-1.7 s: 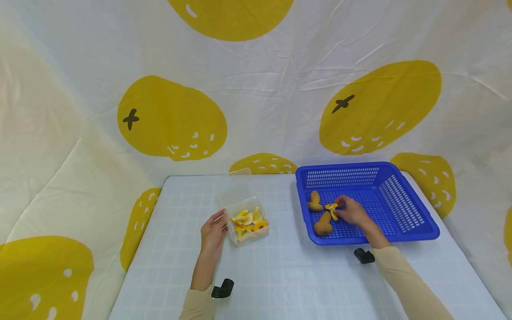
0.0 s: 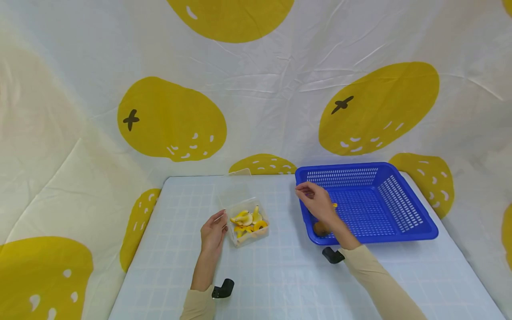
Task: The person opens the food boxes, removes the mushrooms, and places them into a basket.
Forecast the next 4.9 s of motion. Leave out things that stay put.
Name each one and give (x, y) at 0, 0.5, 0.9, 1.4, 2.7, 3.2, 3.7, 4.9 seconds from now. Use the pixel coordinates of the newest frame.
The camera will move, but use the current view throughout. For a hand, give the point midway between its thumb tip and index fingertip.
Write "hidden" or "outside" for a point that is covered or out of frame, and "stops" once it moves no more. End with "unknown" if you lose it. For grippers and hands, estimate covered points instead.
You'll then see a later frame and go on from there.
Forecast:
yellow chanterelle mushroom: (244, 218) (244, 218) (244, 218) (244, 218) (237, 219) (249, 212) (259, 207) (304, 196)
right hand: (296, 191) (274, 197) (256, 205) (242, 215) (237, 218) (244, 210) (257, 201) (307, 188)

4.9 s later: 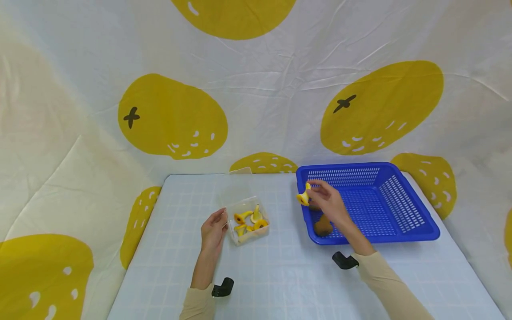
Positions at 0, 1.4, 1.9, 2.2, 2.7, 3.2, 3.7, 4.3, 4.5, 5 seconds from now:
yellow chanterelle mushroom: (305, 196) (344, 213) (343, 216) (348, 217) stops
right hand: (308, 187) (344, 207) (346, 210) (345, 206) (333, 196) (313, 193) (291, 193) (258, 205) (251, 212) (240, 224)

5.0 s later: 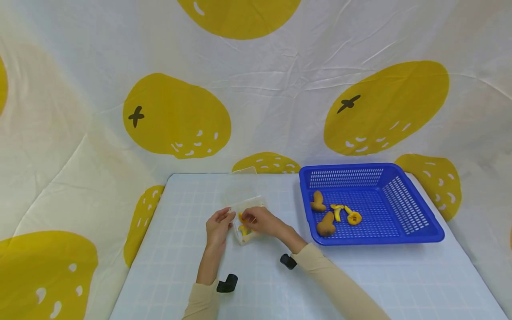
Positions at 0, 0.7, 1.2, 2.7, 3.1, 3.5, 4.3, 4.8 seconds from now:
yellow chanterelle mushroom: (244, 229) (244, 229) (244, 222) (293, 187) (310, 181) (319, 183) (332, 193) (331, 195)
right hand: (243, 224) (243, 229) (246, 217) (297, 186) (315, 179) (324, 181) (338, 191) (336, 186)

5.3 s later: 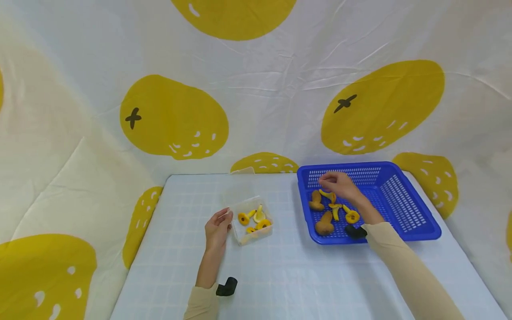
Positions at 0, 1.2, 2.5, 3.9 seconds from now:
yellow chanterelle mushroom: (245, 218) (245, 218) (243, 217) (254, 210)
right hand: (319, 182) (273, 193) (239, 217) (254, 208)

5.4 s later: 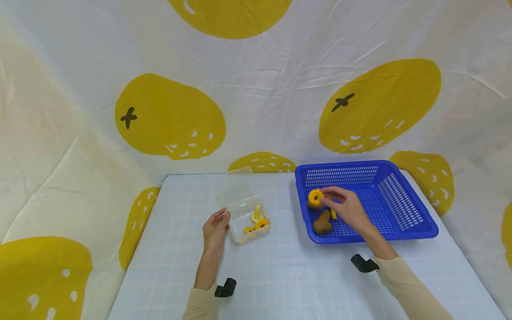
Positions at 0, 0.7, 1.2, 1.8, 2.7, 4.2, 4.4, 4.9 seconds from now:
yellow chanterelle mushroom: (316, 197) (334, 213) (338, 227) stops
right hand: (321, 196) (339, 213) (342, 228) (332, 222) (300, 203) (241, 222) (241, 225) (239, 233)

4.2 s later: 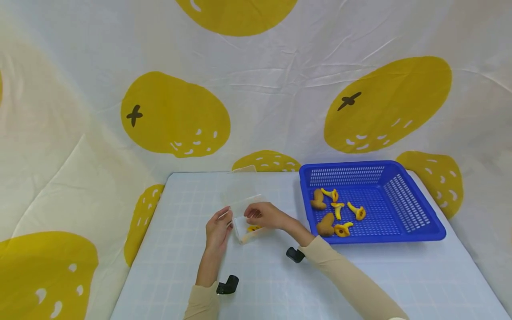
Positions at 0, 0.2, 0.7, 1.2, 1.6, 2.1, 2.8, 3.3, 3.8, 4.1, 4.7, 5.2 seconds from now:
yellow chanterelle mushroom: (253, 228) (253, 228) hidden hidden hidden (249, 229) (261, 214) (281, 203) (304, 195) (319, 194) (339, 200) (345, 207)
right hand: (245, 221) (244, 224) (243, 232) (241, 233) (239, 235) (248, 230) (260, 215) (279, 202) (303, 194) (319, 193) (341, 200) (346, 206)

